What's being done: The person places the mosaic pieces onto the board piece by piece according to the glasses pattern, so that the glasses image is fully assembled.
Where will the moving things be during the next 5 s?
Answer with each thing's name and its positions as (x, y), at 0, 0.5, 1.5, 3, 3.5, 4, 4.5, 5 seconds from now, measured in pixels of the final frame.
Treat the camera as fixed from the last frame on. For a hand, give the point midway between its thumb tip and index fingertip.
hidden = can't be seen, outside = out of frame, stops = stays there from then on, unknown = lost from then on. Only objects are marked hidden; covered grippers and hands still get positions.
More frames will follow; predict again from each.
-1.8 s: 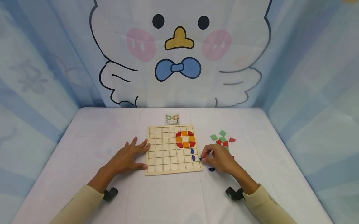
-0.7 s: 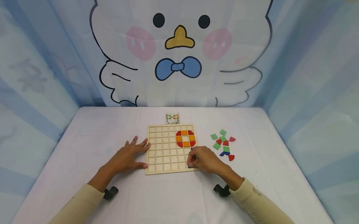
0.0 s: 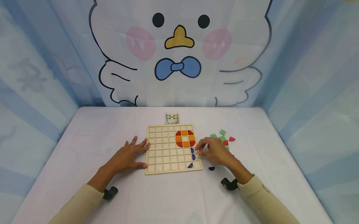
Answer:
green square mosaic piece: (214, 136) (214, 136) (206, 137) (172, 140) stops
green square mosaic piece: (223, 132) (223, 132) (223, 132) (223, 132) (223, 132) (223, 132) (222, 132) (214, 131)
right hand: (197, 152) (210, 138) (207, 135) (174, 138) (188, 132) (214, 129) (223, 130) (216, 129)

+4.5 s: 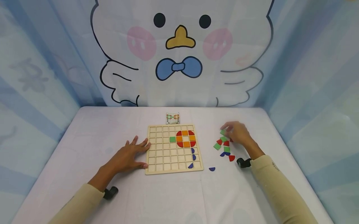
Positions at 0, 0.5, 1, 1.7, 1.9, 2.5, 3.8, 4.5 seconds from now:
green square mosaic piece: (223, 133) (215, 132) (189, 132) (167, 139) stops
red quarter-circle mosaic piece: (219, 142) (219, 142) (219, 142) (219, 142) (219, 142) (219, 142) (217, 141) (211, 142)
right hand: (224, 131) (216, 129) (191, 131) (170, 137) (169, 138) (176, 135) (218, 140) (210, 140)

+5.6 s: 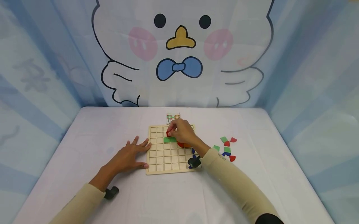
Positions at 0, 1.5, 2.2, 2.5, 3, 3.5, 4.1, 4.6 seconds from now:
green square mosaic piece: (217, 148) (217, 148) (217, 148) (217, 148) (216, 148) (208, 146) (186, 138) (171, 134)
right hand: (170, 133) (167, 133) (194, 133) (210, 138) (216, 147) (209, 144) (188, 136) (173, 134)

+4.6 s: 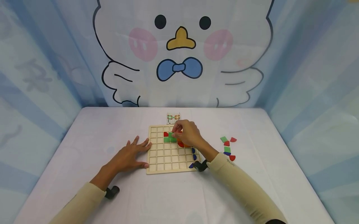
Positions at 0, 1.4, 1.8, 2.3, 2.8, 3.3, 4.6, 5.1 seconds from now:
green square mosaic piece: (171, 134) (160, 134) stops
red quarter-circle mosaic piece: (233, 139) (233, 139) (233, 139) (233, 139) (233, 139) (233, 139) (203, 137) (178, 135)
right hand: (173, 134) (162, 133) (169, 132) (198, 131) (226, 134) (231, 137) (203, 134) (179, 133)

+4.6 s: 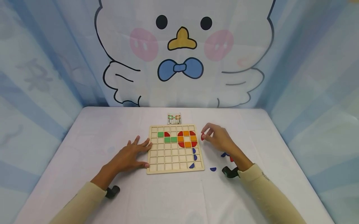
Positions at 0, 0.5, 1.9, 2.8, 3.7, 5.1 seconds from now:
red quarter-circle mosaic piece: (203, 137) (179, 135) (154, 135) stops
green square mosaic piece: (224, 139) (224, 139) (224, 139) (224, 139) (224, 139) (196, 136)
right hand: (203, 134) (179, 134) (156, 133) (186, 132) (224, 137) (198, 134)

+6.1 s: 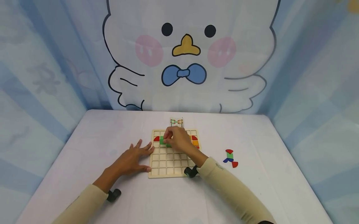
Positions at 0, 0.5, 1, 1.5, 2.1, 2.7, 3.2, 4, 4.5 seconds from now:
red quarter-circle mosaic piece: (229, 151) (229, 151) (229, 151) (229, 151) (229, 151) (229, 151) (229, 151) (211, 144) (192, 145)
right hand: (165, 140) (161, 141) (159, 143) (158, 143) (164, 142) (205, 140) (228, 147) (214, 144) (191, 141)

